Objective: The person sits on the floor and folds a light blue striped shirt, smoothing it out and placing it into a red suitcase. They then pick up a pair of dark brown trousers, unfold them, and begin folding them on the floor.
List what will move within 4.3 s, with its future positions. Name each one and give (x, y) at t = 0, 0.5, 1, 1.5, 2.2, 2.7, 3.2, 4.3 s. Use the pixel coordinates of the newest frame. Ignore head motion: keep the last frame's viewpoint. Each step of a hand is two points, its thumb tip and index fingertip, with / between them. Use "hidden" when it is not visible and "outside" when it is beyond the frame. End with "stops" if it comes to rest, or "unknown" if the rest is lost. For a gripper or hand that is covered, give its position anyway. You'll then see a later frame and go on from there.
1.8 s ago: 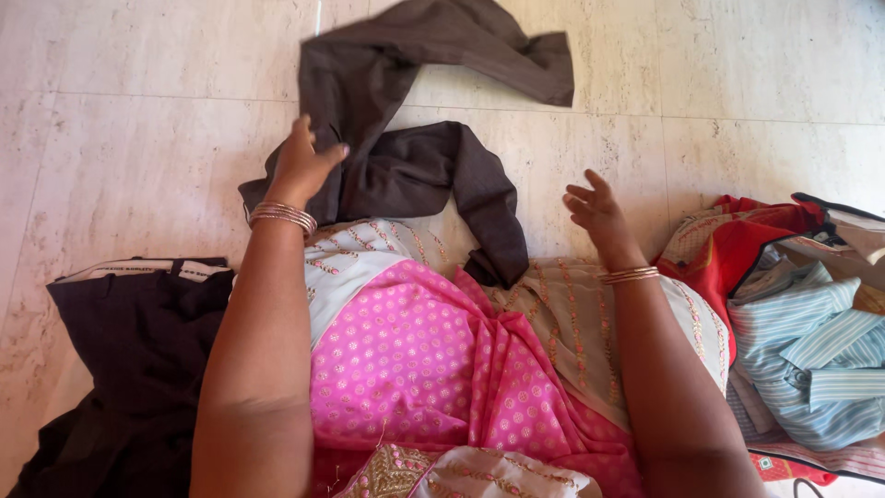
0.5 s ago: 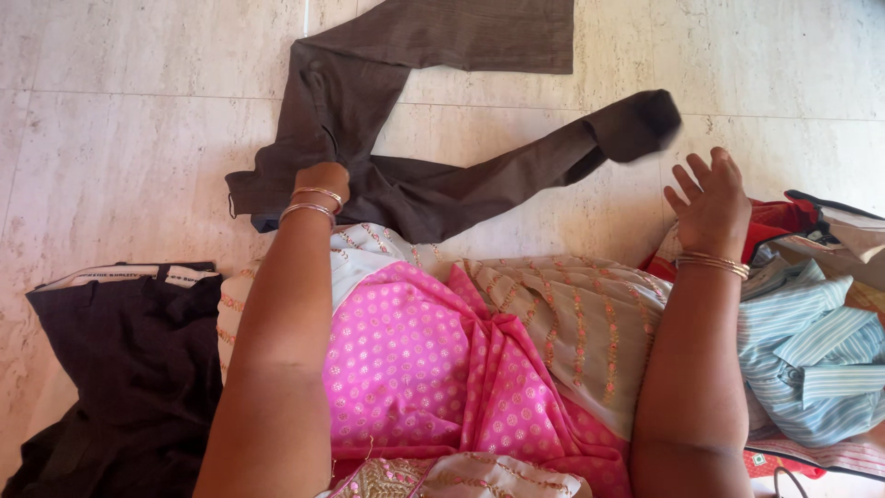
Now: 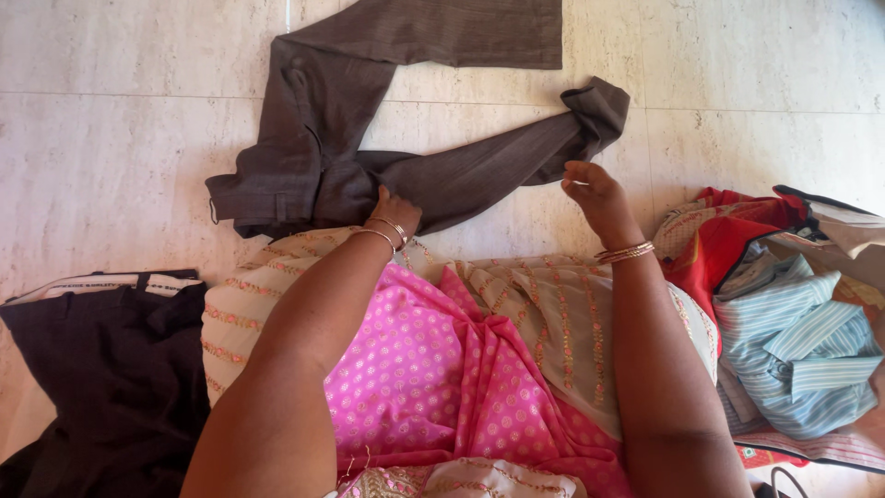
dark brown trousers: (380, 169) (408, 220) (394, 173) (397, 145) (363, 191) (381, 142) (388, 155) (370, 171)
left hand: (415, 222)/(416, 216) (394, 201)/(409, 200) (355, 177)/(352, 153) (231, 114)/(237, 103) (180, 160)/(197, 144) (190, 192)/(201, 177) (403, 221)/(404, 201) (396, 247)/(384, 239)
right hand: (568, 184)/(570, 168) (490, 228)/(480, 191) (611, 144)/(613, 142) (643, 138)/(646, 140) (566, 229)/(571, 212) (615, 198)/(618, 178) (633, 185)/(652, 176) (667, 146)/(674, 140)

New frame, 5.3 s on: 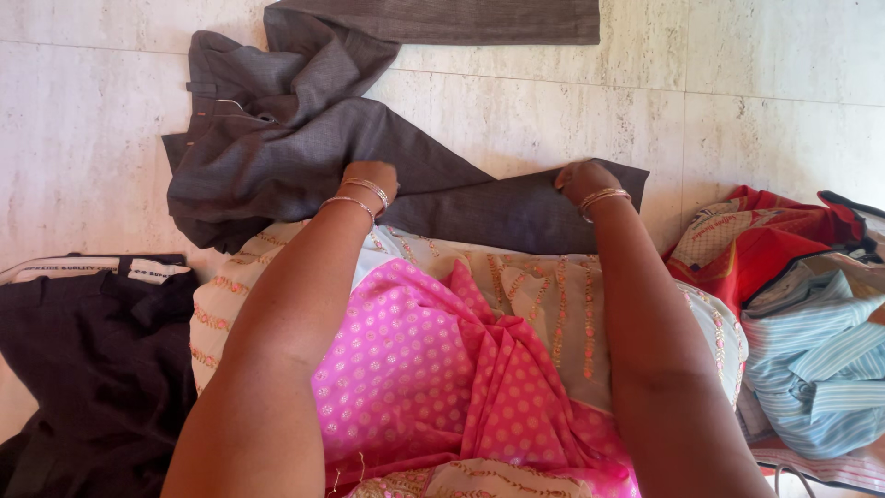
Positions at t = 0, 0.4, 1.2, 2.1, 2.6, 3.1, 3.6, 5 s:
dark brown trousers: (366, 138) (361, 132) (351, 132) (377, 154) (374, 159) (390, 161) (388, 152) (398, 150)
left hand: (393, 188)/(386, 183) (413, 190)/(423, 158) (406, 173)/(400, 132) (383, 128)/(348, 98) (326, 157)/(319, 155) (391, 142)/(363, 103) (371, 114)/(387, 96) (345, 142)/(372, 159)
right hand: (567, 179)/(558, 185) (604, 179)/(629, 161) (604, 142)/(617, 129) (553, 168)/(556, 154) (550, 169)/(555, 154) (547, 170)/(552, 155) (549, 170)/(552, 157) (646, 109)/(624, 113)

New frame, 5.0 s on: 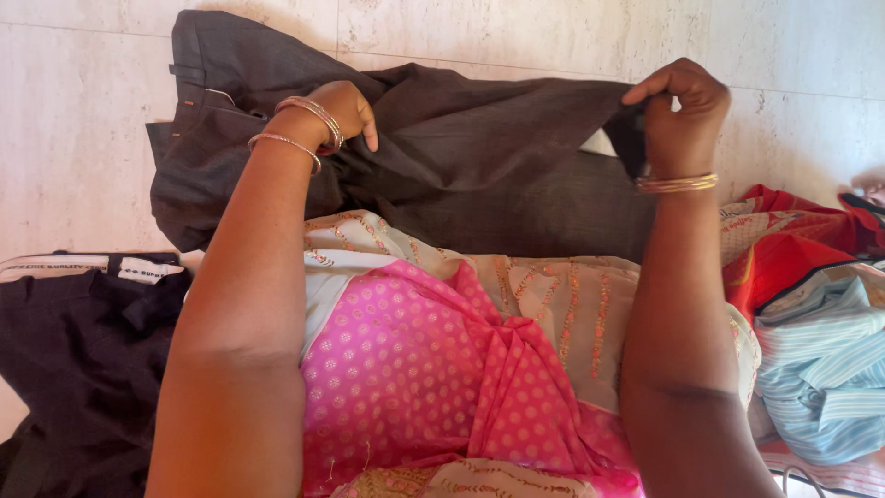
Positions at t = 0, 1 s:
dark brown trousers: (401, 138) (423, 144)
left hand: (347, 129)/(374, 147) (391, 144)/(396, 140)
right hand: (656, 101)/(633, 104) (672, 164)/(671, 153)

